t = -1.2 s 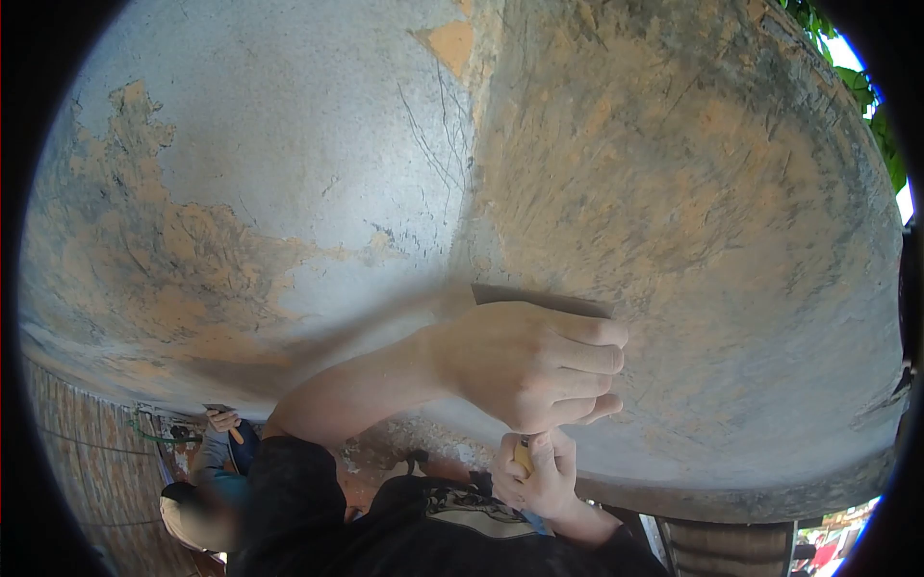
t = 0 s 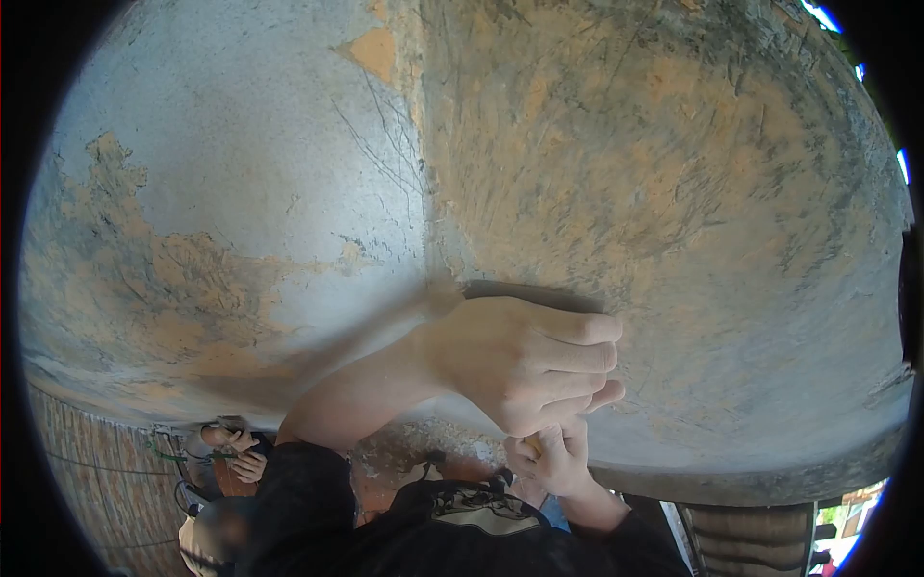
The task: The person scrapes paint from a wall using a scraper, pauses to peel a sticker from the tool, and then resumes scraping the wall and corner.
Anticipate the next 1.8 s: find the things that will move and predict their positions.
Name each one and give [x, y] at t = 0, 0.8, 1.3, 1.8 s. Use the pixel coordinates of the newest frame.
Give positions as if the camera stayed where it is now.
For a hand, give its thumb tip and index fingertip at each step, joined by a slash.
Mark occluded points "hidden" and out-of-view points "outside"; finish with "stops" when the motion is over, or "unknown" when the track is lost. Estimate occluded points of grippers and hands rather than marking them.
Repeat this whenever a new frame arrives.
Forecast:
metal scraper with yellow handle: [534, 294] [539, 296] [552, 299] [554, 288]
left hand: [596, 381]/[563, 377] [608, 384]/[570, 383] [607, 396]/[574, 390] [626, 380]/[578, 384]

